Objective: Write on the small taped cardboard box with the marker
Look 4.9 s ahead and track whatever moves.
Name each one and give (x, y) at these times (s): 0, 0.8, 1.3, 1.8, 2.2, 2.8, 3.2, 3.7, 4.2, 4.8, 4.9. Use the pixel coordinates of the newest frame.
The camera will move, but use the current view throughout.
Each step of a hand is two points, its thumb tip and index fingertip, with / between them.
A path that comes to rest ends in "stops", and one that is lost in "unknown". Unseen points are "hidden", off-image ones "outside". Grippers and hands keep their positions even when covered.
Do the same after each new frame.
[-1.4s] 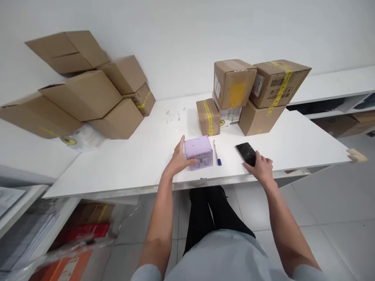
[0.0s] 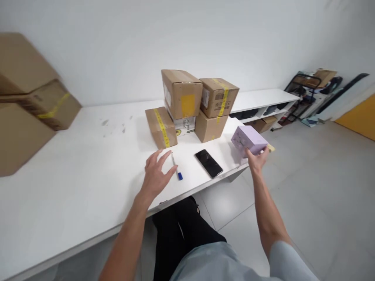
small lilac box: (249, 141) (231, 131) stops
small cardboard box with yellow tape: (161, 127) (161, 124) (135, 178) (146, 195) (148, 200) (145, 209) (145, 205) (146, 204) (151, 201) (139, 191) (139, 189)
left hand: (174, 164)/(171, 152) (175, 129)/(162, 123) (150, 195)/(132, 182) (133, 224)/(132, 202) (103, 213)/(87, 193) (117, 219)/(121, 202) (139, 211)/(143, 188) (143, 208)/(139, 188) (132, 240)/(112, 223) (109, 209)/(110, 194) (111, 204)/(112, 191)
right hand: (247, 148)/(263, 144) (234, 152)/(237, 149) unknown

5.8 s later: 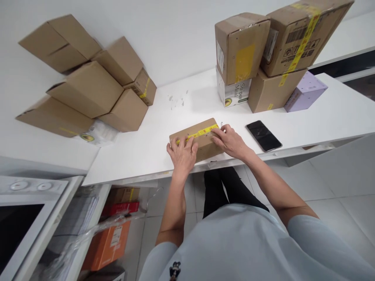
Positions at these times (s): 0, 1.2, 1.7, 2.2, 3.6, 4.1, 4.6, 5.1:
small cardboard box with yellow tape: (196, 140) (197, 142) (201, 145) (203, 145) (207, 143) (208, 142) (206, 142) (205, 141)
white marker with blue cap: (216, 132) (216, 132) (216, 132) (225, 129) (255, 137) (256, 129) (227, 126) (229, 125)
left hand: (196, 143)/(194, 137) (188, 161)/(178, 153) (183, 157)/(173, 150) (183, 156)/(174, 151) (187, 161)/(190, 151) (208, 154)/(203, 147) (215, 151)/(202, 139) (213, 150)/(203, 140)
right hand: (213, 138)/(211, 131) (221, 154)/(221, 142) (224, 142)/(223, 135) (223, 135)/(225, 127) (257, 134)/(256, 126) (249, 125)/(248, 123) (217, 123)/(218, 122) (216, 130)/(219, 136)

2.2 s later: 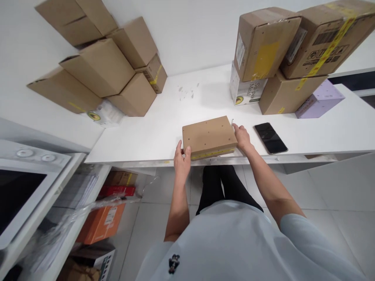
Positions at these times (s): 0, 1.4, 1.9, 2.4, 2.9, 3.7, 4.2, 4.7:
small cardboard box with yellow tape: (209, 137) (216, 135) stops
white marker with blue cap: (234, 125) (270, 134) (282, 122) (246, 115) (250, 112) (242, 113) (243, 113) (289, 112)
left hand: (189, 146)/(180, 140) (194, 150)/(199, 141) (214, 147)/(210, 140) (221, 145)/(210, 131) (219, 144)/(211, 133) (218, 143)/(212, 136) stops
right hand: (229, 132)/(232, 124) (267, 133)/(266, 125) (264, 121)/(263, 120) (230, 116)/(230, 116) (228, 123)/(229, 130) (224, 126)/(227, 134) (224, 126)/(227, 134) (265, 111)/(261, 116)

